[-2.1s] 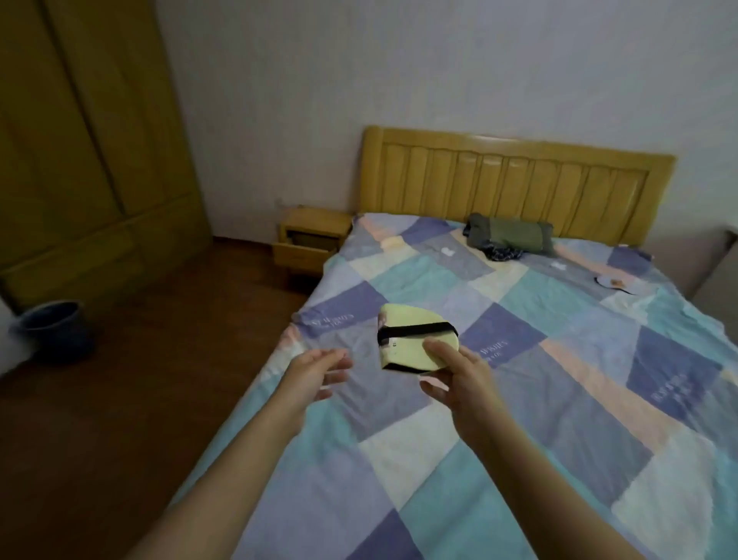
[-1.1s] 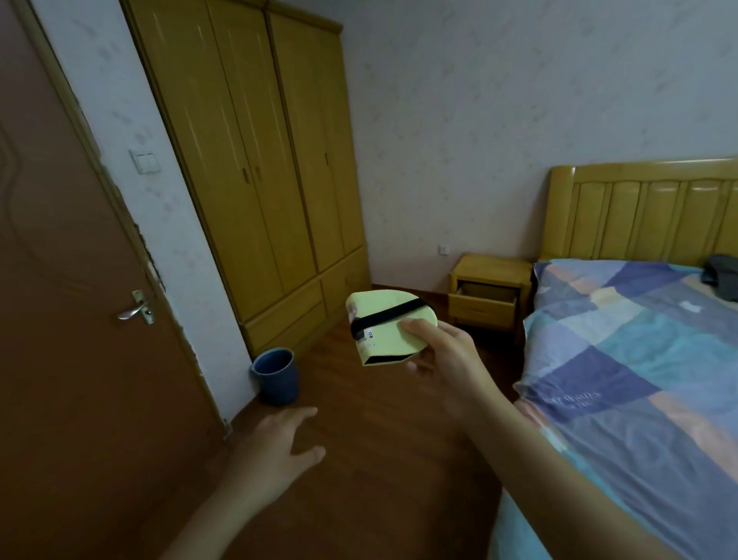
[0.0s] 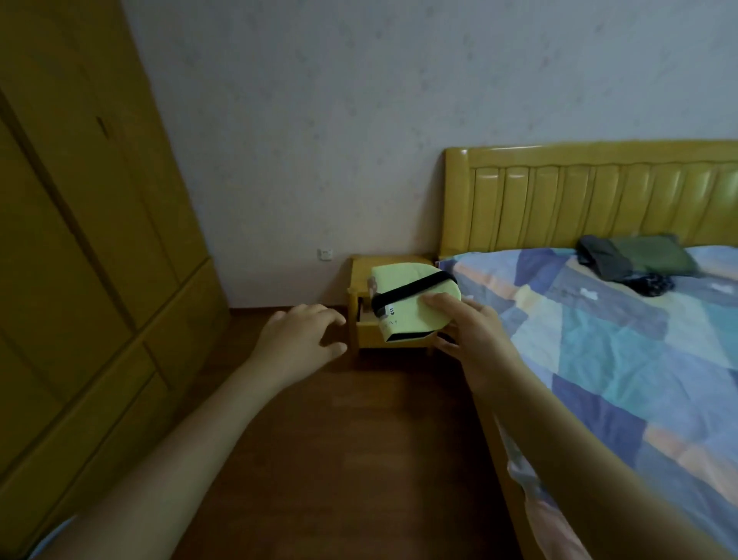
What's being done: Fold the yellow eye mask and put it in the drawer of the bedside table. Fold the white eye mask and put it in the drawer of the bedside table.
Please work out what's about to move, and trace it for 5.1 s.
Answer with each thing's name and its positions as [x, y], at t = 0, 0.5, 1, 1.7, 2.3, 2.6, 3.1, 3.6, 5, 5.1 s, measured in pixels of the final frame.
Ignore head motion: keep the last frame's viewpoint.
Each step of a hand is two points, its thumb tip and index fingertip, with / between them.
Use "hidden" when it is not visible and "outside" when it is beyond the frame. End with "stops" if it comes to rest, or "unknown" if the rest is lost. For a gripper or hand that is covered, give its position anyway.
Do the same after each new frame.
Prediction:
yellow eye mask: [413, 300] [400, 228] [394, 244] [387, 304] [373, 325] [374, 325] [375, 325] [381, 300] hidden hidden
left hand: [349, 339]/[346, 314] [363, 263]/[359, 254] [379, 263]/[378, 261] [378, 304]/[375, 303] [372, 327]/[372, 328] [373, 330]/[372, 331] [377, 330]/[375, 331] [385, 293]/[384, 290] [421, 117]/[431, 84] [431, 117]/[444, 84]
right hand: [424, 297]/[422, 296] [406, 236]/[406, 238] [399, 248]/[400, 254] [391, 309]/[391, 309] [379, 333]/[381, 334] [384, 326]/[383, 328] [397, 333]/[393, 331] [395, 301]/[395, 303] [435, 126]/[442, 97] [448, 127]/[458, 95]

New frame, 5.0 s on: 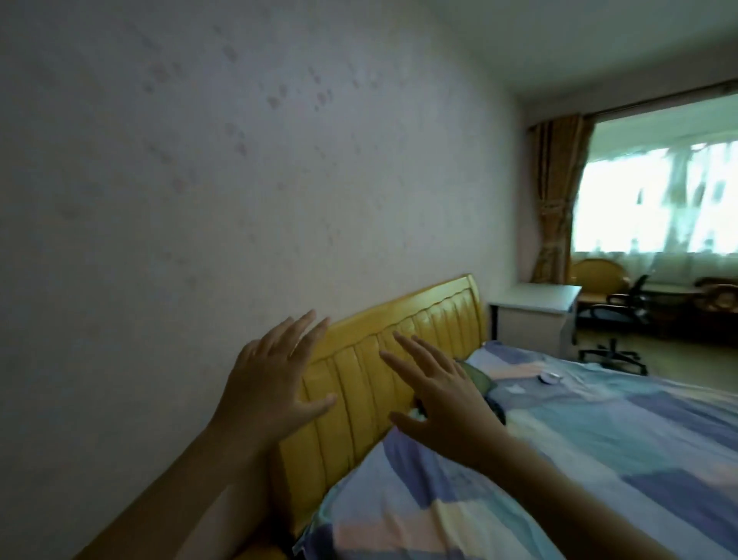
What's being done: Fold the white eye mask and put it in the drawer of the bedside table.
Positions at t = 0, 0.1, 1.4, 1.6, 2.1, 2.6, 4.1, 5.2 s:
left hand: [340, 400]/[327, 319] [396, 406]/[383, 320] unknown
right hand: [384, 411]/[377, 344] [455, 421]/[448, 345] unknown

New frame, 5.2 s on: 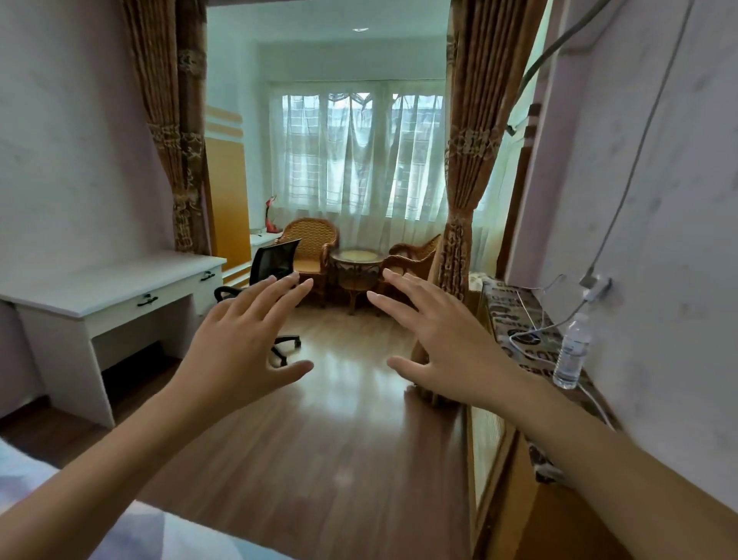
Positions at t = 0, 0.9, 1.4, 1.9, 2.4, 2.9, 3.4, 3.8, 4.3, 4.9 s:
left hand: [322, 366]/[311, 275] [315, 268]/[299, 237] [222, 266]/[201, 237] [161, 267]/[132, 246] [86, 284]/[48, 271] outside outside outside outside outside
right hand: [384, 359]/[367, 287] [354, 259]/[341, 232] [245, 256]/[229, 236] [181, 255]/[160, 239] [100, 271]/[73, 259] [15, 274]/outside outside outside outside outside

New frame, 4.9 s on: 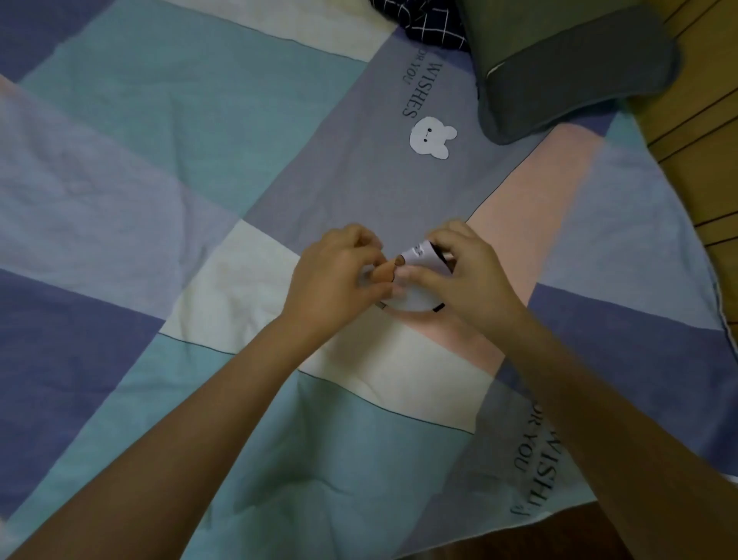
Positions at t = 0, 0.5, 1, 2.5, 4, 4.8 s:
white capybara eye mask: [415, 277] [353, 210] [270, 205] [296, 333] outside hidden
left hand: [400, 286]/[383, 275] [354, 208]/[346, 208] [287, 208]/[263, 196] [301, 325]/[301, 306] outside unknown
right hand: [397, 269]/[418, 265] [381, 237]/[392, 206] [404, 161]/[364, 207] [269, 303]/[293, 275] outside unknown

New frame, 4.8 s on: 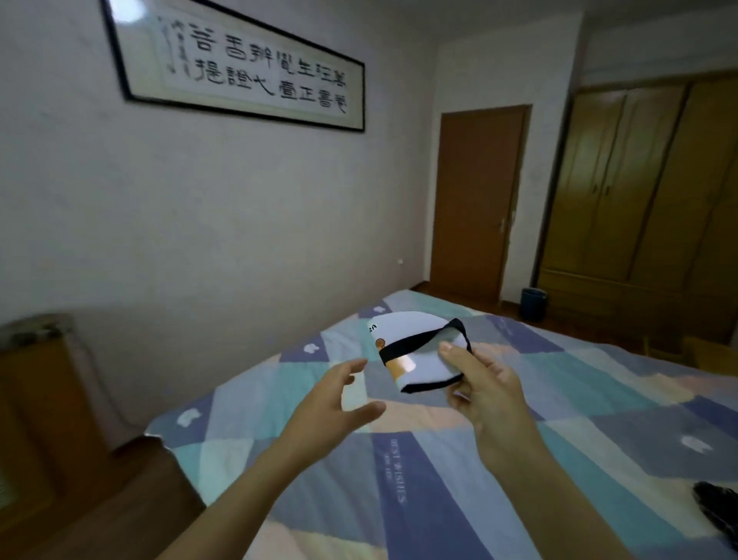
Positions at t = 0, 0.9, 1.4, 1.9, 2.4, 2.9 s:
white capybara eye mask: [417, 350] outside outside [33, 235] [106, 221] [162, 209]
left hand: [385, 400]/[368, 357] outside outside [12, 264]/[11, 242] [86, 243]/[86, 227] [153, 236]/[157, 221]
right hand: [439, 347]/[441, 350] outside outside [42, 236]/[40, 238] [110, 224]/[109, 224] [165, 212]/[165, 209]

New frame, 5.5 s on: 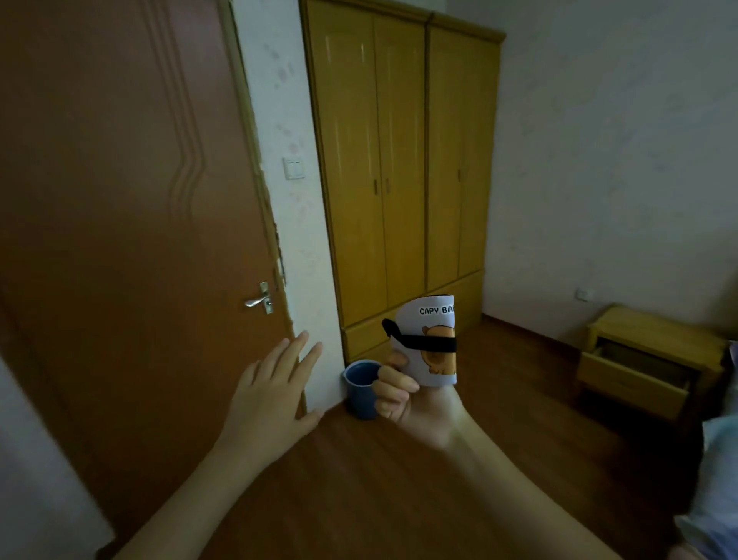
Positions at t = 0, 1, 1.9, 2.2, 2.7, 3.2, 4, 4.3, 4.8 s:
white capybara eye mask: hidden [589, 265] [645, 301] [649, 329] [643, 363] [640, 372] [637, 361] [637, 361] hidden

